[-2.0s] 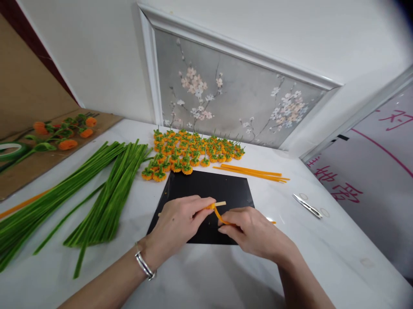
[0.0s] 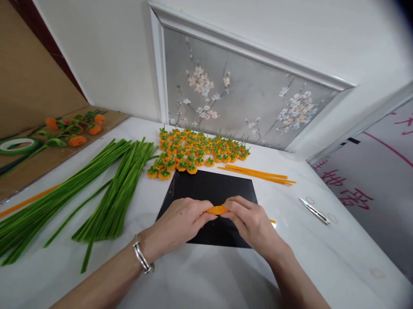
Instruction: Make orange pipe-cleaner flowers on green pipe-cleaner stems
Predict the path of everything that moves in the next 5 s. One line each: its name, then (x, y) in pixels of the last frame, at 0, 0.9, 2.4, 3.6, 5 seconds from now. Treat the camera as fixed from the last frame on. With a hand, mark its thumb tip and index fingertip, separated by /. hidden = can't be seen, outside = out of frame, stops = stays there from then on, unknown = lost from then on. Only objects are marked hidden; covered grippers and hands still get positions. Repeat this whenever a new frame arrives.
thin wooden stick: (206, 210) (205, 206) (213, 208) (214, 208) (210, 206)
orange pipe cleaner: (217, 209) (209, 205) (219, 206) (219, 205) (216, 203)
left hand: (212, 212)/(207, 223) (215, 209)/(219, 207) (218, 212)/(227, 202) (215, 210)/(226, 201) (216, 209)/(224, 202)
right hand: (227, 210)/(222, 212) (228, 212)/(224, 192) (220, 207)/(222, 212) (221, 208)/(223, 215) (230, 203)/(230, 198)

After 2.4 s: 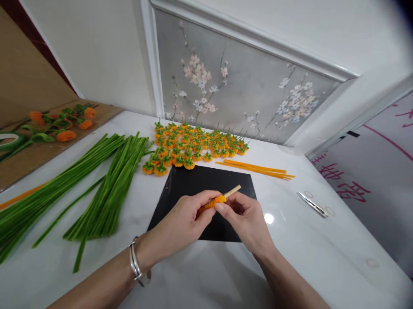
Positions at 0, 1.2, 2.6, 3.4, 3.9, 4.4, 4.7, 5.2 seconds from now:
left hand: (215, 209)/(225, 198) (212, 207)/(223, 197) (213, 205)/(222, 197) (214, 199)/(222, 203) (212, 192)/(222, 198) (214, 202)/(222, 185) (214, 204)/(229, 190) (213, 206)/(230, 191)
right hand: (217, 203)/(219, 208) (218, 204)/(220, 211) (228, 199)/(228, 194) (227, 200)/(224, 211) (229, 202)/(221, 210) (233, 196)/(236, 185) (220, 204)/(221, 210) (221, 205)/(223, 212)

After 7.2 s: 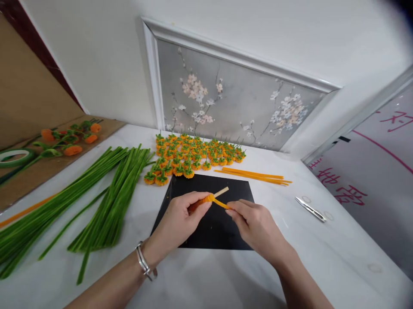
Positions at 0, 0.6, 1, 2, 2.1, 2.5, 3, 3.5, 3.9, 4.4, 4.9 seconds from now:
thin wooden stick: (201, 203) (200, 213) (208, 220) (200, 211) (201, 214) (208, 221) (201, 214) (198, 207) (209, 226) (205, 212) (201, 210)
orange pipe cleaner: (209, 199) (216, 213) (222, 218) (217, 212) (217, 215) (221, 221) (218, 212) (214, 210) (226, 222) (217, 211) (217, 208)
left hand: (211, 203)/(215, 196) (212, 212)/(219, 206) (222, 223)/(220, 222) (214, 213)/(220, 203) (215, 216)/(221, 206) (219, 223)/(222, 222) (214, 214)/(222, 206) (209, 206)/(214, 197) (222, 226)/(224, 229) (216, 214)/(225, 203) (211, 208)/(219, 199)
right hand: (232, 209)/(225, 209) (230, 222)/(224, 228) (227, 200)/(226, 204) (229, 219)/(223, 225) (229, 217)/(223, 222) (230, 207)/(222, 210) (230, 223)/(223, 225) (236, 224)/(225, 232) (238, 202)/(232, 207) (232, 213)/(232, 223) (229, 224)/(230, 235)

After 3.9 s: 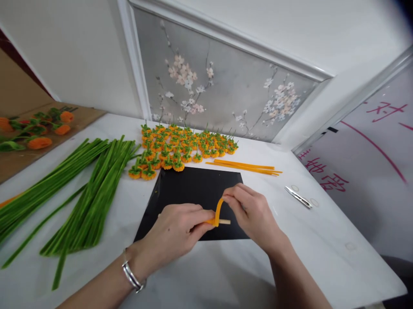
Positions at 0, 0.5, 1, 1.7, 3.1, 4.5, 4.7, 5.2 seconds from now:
thin wooden stick: (199, 221) (194, 208) (189, 206) (197, 215) (188, 211) (191, 210) stops
orange pipe cleaner: (216, 217) (207, 206) (206, 203) (214, 214) (206, 207) (203, 202) (201, 208) (203, 209)
left hand: (211, 221)/(214, 224) (205, 209)/(215, 198) (200, 204)/(209, 193) (205, 213)/(216, 216) (203, 210)/(212, 197) (207, 206)/(206, 220) (207, 212)/(210, 212) (208, 214)/(207, 223)
right hand: (227, 196)/(222, 201) (222, 207)/(222, 217) (218, 219)/(220, 230) (223, 200)/(225, 214) (213, 202)/(219, 215) (219, 203)/(214, 193) (214, 207)/(209, 201) (211, 210)/(207, 201)

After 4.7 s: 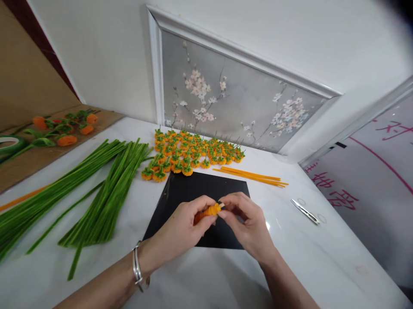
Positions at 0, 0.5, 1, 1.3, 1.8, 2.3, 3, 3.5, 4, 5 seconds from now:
thin wooden stick: (201, 215) (201, 216) (202, 217) (203, 220) (200, 220) (202, 220) (196, 220) (193, 219) (190, 215) (204, 225)
orange pipe cleaner: (211, 211) (212, 212) (214, 212) (213, 215) (212, 211) (216, 212) (216, 210) (216, 210) (215, 212) (211, 219)
left hand: (216, 216)/(219, 216) (217, 218)/(215, 227) (219, 218)/(218, 227) (223, 220)/(219, 218) (216, 201)/(213, 220) (217, 204)/(210, 227) (214, 207)/(216, 220) (212, 211)/(216, 218) (205, 213)/(212, 213) (208, 194)/(224, 210)
right hand: (223, 212)/(219, 205) (220, 214)/(217, 205) (223, 210)/(220, 210) (221, 211)/(219, 212) (225, 209)/(223, 207) (223, 211)/(219, 199) (218, 211)/(219, 211) (218, 211)/(216, 213) (217, 212)/(215, 213) (230, 208)/(228, 206)

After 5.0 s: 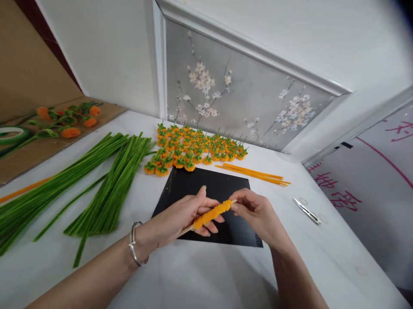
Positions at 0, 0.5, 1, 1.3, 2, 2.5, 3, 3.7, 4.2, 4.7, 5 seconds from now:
thin wooden stick: (205, 220) (202, 210) (198, 209) (200, 209) (201, 209) (201, 206) (203, 203) (202, 212) (203, 207) (202, 206) (203, 210)
orange pipe cleaner: (212, 215) (211, 208) (212, 205) (213, 209) (214, 210) (213, 206) (215, 205) (213, 210) (212, 207) (211, 207) (217, 210)
left hand: (210, 189)/(225, 206) (209, 210)/(211, 216) (204, 205)/(207, 207) (204, 209)/(210, 201) (206, 213)/(205, 219) (205, 204)/(209, 206) (206, 204)/(209, 202) (208, 209)/(212, 209) (209, 210)/(220, 207) (209, 208)/(211, 217) (213, 212)/(217, 215)
right hand: (231, 204)/(230, 202) (222, 209)/(213, 200) (215, 214)/(212, 196) (214, 211)/(211, 214) (213, 211)/(213, 223) (217, 209)/(214, 208) (219, 215)/(216, 195) (213, 212)/(214, 205) (217, 211)/(218, 202) (217, 207)/(216, 209) (217, 212)/(222, 221)

